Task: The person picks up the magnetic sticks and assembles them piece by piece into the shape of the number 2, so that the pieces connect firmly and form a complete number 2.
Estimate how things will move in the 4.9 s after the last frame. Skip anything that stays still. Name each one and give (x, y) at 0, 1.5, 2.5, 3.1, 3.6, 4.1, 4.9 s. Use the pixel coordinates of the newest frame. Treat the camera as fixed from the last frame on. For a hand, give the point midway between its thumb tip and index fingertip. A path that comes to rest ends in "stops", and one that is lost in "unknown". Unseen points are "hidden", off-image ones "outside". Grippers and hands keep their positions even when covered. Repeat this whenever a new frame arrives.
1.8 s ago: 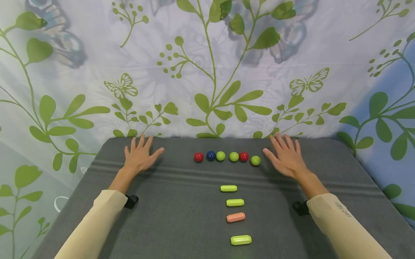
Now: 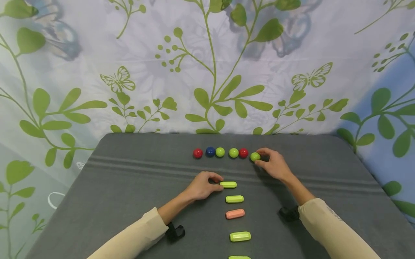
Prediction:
green magnetic ball: (255, 157) (248, 171) (246, 179) stops
left hand: (226, 185) (226, 186) (226, 185) (229, 179) (231, 178) (230, 178) (212, 158)
right hand: (259, 157) (252, 172) (250, 180) stops

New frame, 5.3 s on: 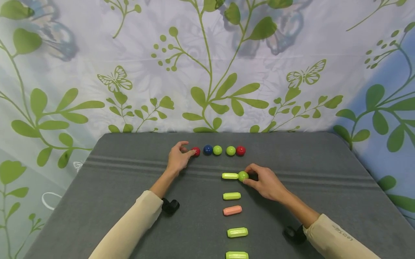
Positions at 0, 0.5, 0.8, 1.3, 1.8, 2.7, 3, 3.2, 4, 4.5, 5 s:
red magnetic ball: (196, 152) (196, 151) (195, 152) (195, 152) (202, 161) (217, 176) stops
left hand: (195, 147) (199, 151) (198, 151) (197, 152) (205, 160) (220, 177) stops
right hand: (247, 178) (247, 178) (246, 177) (246, 177) (247, 177) (247, 177) (247, 178) (247, 177) (247, 178) (247, 180) (242, 187)

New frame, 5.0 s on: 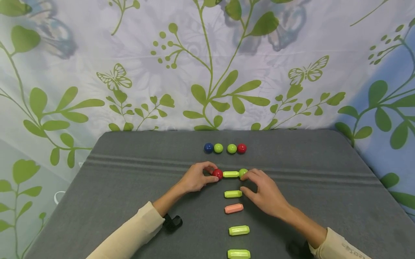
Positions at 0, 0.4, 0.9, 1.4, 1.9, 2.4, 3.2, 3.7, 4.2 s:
lime green magnetic stick: (233, 194) (233, 194) (238, 196) (240, 197) (246, 188) stops
right hand: (244, 186) (238, 194) (244, 196) (244, 198) (249, 188) (253, 185) (246, 188) stops

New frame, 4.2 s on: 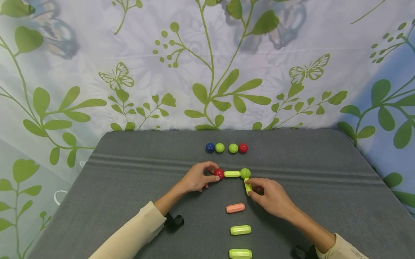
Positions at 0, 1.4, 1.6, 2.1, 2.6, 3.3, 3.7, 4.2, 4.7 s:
red magnetic ball: (243, 147) (243, 147) (243, 147) (243, 147) (243, 147) (243, 148) (245, 149) (250, 156) (248, 168)
right hand: (250, 188) (247, 169) (247, 157) (249, 147) (248, 146) (248, 147) (250, 148) (255, 156) (253, 170)

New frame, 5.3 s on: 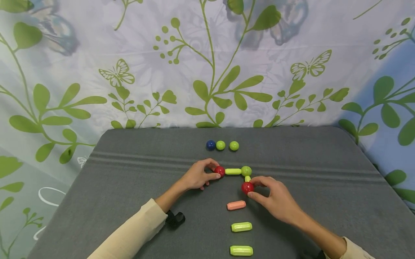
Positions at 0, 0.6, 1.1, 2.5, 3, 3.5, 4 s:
red magnetic ball: (248, 188) (251, 198) stops
right hand: (251, 190) (254, 200) (254, 201) (248, 187) (246, 190) stops

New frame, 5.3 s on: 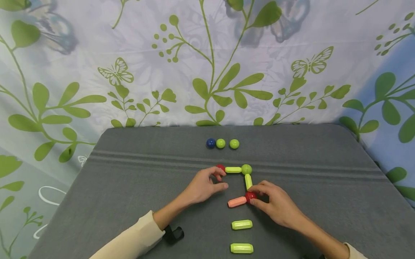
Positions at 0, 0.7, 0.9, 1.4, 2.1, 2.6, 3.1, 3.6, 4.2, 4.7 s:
left hand: (229, 182) (238, 206) (238, 206) (238, 203) (237, 197) (237, 198) (236, 198) (236, 198) (218, 161) (211, 144)

